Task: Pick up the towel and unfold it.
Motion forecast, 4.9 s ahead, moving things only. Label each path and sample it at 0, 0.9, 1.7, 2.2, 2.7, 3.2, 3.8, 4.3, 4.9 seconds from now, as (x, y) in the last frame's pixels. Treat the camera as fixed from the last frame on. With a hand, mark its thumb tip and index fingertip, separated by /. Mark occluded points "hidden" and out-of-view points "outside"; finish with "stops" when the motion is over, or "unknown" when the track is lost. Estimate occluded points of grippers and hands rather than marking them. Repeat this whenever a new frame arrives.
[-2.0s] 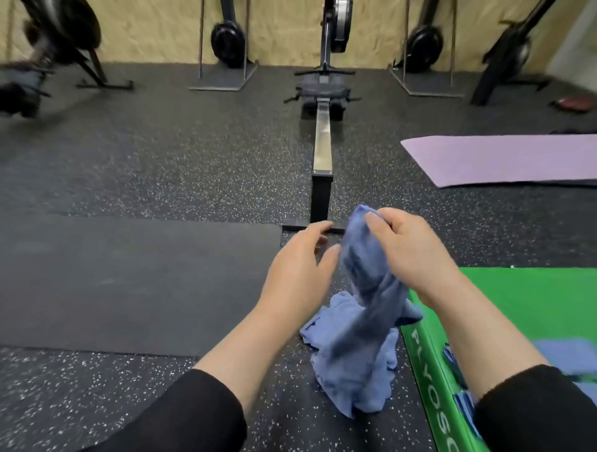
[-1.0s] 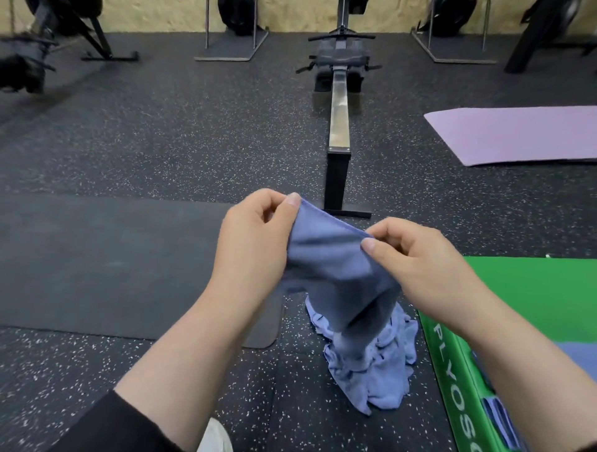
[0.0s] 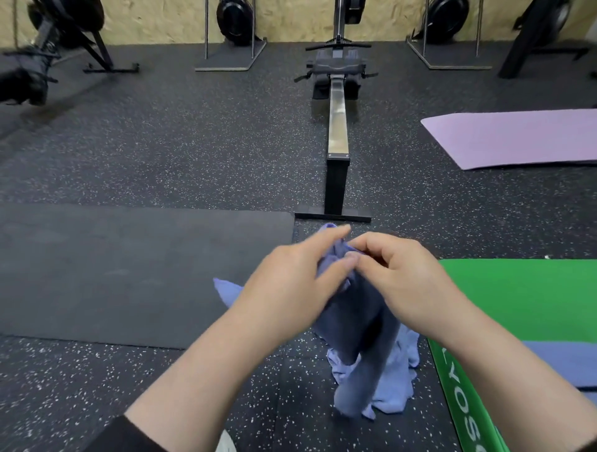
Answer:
blue towel: (353, 312) (359, 335) (334, 322) (343, 304) (344, 319) (328, 319) (333, 328) (352, 330) (342, 321)
left hand: (352, 258)/(352, 228) (342, 269)/(351, 259) (314, 245)/(304, 258) (318, 246)/(310, 263) (312, 251)/(291, 268) (311, 241)/(299, 271) (347, 272)/(360, 274) (335, 280)/(349, 268) (264, 301)/(277, 300)
right hand: (347, 257)/(342, 265) (352, 269)/(342, 264) (348, 271)/(357, 274) (352, 272)/(362, 277) (355, 265)/(367, 271) (349, 270)/(342, 279) (346, 266)/(326, 265) (363, 271)/(338, 278) (418, 258)/(390, 262)

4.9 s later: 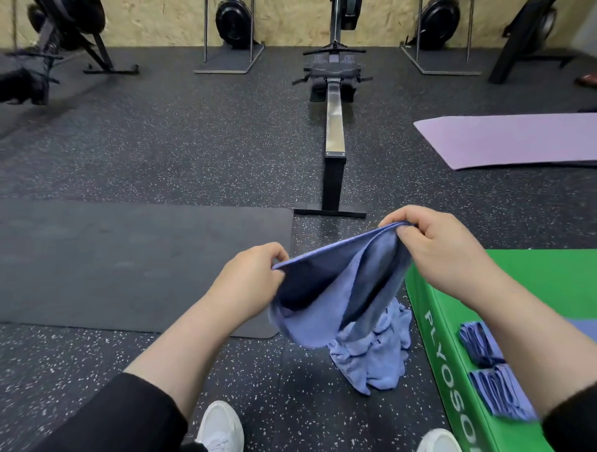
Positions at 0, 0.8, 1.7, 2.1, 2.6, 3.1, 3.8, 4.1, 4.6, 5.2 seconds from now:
blue towel: (340, 284) (343, 294) (338, 283) (315, 309) (357, 282) (337, 273) (324, 276) (326, 284) (334, 270) (345, 278)
left hand: (273, 270)/(285, 269) (246, 273)/(266, 261) (274, 217)/(280, 219) (350, 242)/(341, 243) (296, 284)/(291, 288) (249, 239)/(246, 253) (264, 233)/(265, 247) (303, 234)/(307, 243) (332, 241)/(334, 256) (321, 253)/(324, 245)
right hand: (404, 230)/(381, 233) (436, 233)/(417, 235) (440, 250)/(428, 248) (330, 268)/(336, 266) (379, 214)/(378, 219) (416, 227)/(402, 227) (383, 232)/(392, 253) (350, 244)/(355, 264) (338, 246)/(330, 256) (353, 242)/(341, 247)

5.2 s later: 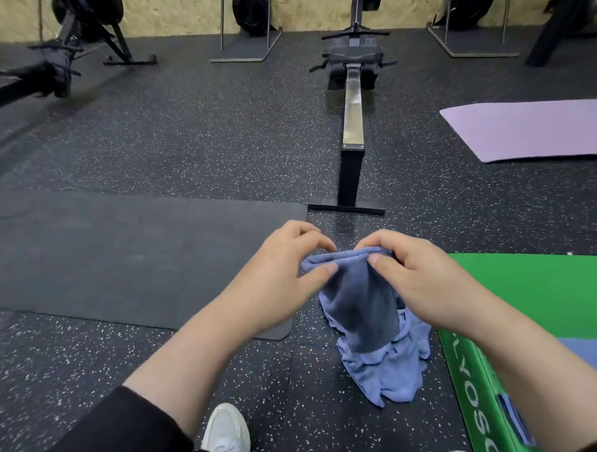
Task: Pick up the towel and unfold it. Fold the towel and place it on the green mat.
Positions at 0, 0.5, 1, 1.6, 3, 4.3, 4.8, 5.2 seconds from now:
blue towel: (359, 296) (359, 296) (334, 284) (344, 301) (349, 294) (488, 280) (595, 339) (567, 361)
left hand: (332, 267)/(336, 257) (324, 276)/(309, 285) (303, 249)/(289, 225) (330, 247)/(309, 270) (358, 321)/(354, 299) (422, 315)/(410, 316) (561, 349)/(543, 345) (542, 360)/(523, 335)
right hand: (370, 254)/(356, 260) (393, 258)/(382, 266) (391, 244)/(384, 256) (379, 248)/(370, 255) (397, 218)/(395, 220) outside outside outside

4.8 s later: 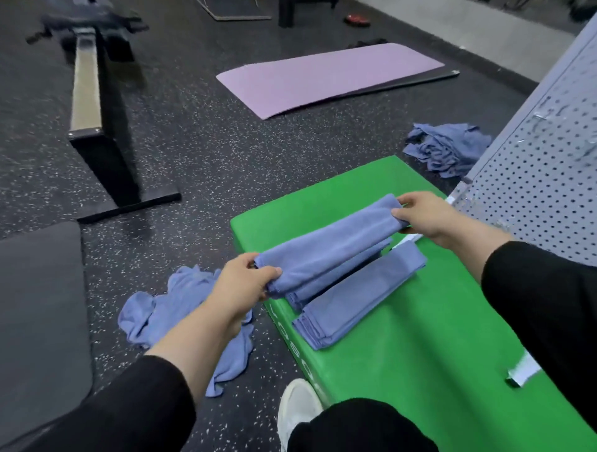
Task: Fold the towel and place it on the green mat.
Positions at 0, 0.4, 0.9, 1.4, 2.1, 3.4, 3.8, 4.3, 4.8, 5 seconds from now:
blue towel: (331, 242) (336, 235) (332, 234) outside stops
blue towel: hidden hidden hidden hidden (164, 320) outside outside outside outside outside
left hand: (281, 273)/(272, 276) (301, 279)/(288, 265) (304, 270)/(297, 258) (195, 282)/(193, 282) (120, 335)/(124, 333) outside outside outside outside outside
right hand: (393, 212)/(391, 210) (381, 230)/(387, 221) (376, 229)/(382, 226) (216, 249)/(221, 244) (190, 318)/(183, 312) outside/(11, 281) outside outside outside outside

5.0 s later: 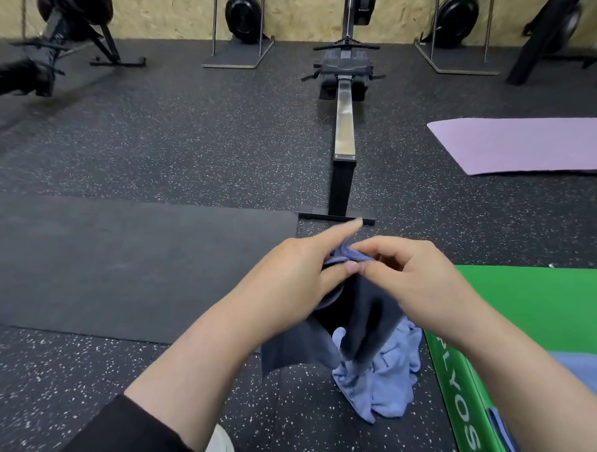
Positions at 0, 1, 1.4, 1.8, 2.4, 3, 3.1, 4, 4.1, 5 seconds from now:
blue towel: (345, 312) (322, 309) (340, 305) (334, 277) (338, 304) (354, 302) (350, 310) (382, 316) (377, 315) (344, 296)
left hand: (356, 263)/(363, 227) (299, 222)/(291, 233) (327, 243)/(319, 255) (305, 233)/(298, 230) (320, 235)/(315, 255) (344, 261)/(344, 283) (322, 242)/(329, 250) (303, 316)/(281, 323) (287, 294)/(260, 308) (244, 234)/(249, 241)
right hand: (354, 264)/(341, 260) (357, 262)/(365, 269) (352, 266)/(352, 269) (370, 243)/(392, 271) (357, 259)/(364, 271) (365, 266)/(347, 265) (372, 266)/(352, 270) (460, 248)/(440, 257) (464, 251)/(443, 259) (447, 249)/(429, 248)

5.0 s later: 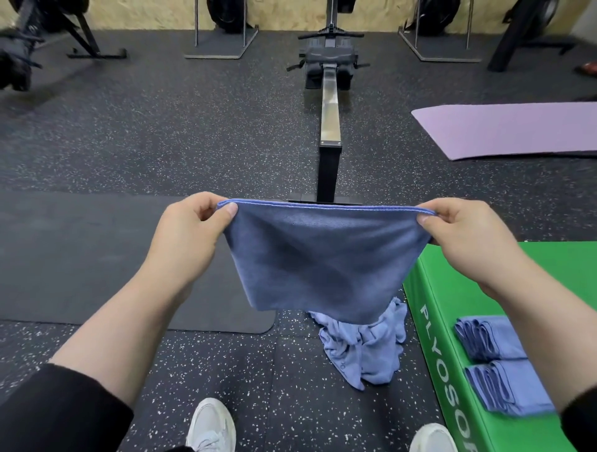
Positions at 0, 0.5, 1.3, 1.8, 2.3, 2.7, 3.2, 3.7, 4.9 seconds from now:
blue towel: (326, 259) (306, 299) (338, 269) (317, 254) (319, 255) (322, 286) (320, 263) (326, 279) (316, 273)
left hand: (234, 206)/(239, 212) (340, 240)/(339, 243) (256, 276)/(245, 283) (216, 215)/(219, 231) (230, 211)/(226, 228) (288, 224)/(289, 239) (326, 236)/(339, 233) (299, 251)/(303, 236) (278, 230)/(273, 204)
right hand: (418, 215)/(402, 214) (315, 272)/(309, 244) (391, 198)/(386, 210) (415, 205)/(413, 216) (421, 205)/(408, 212) (365, 235)/(355, 247) (327, 230)/(308, 240) (352, 234)/(334, 238) (372, 226)/(359, 229)

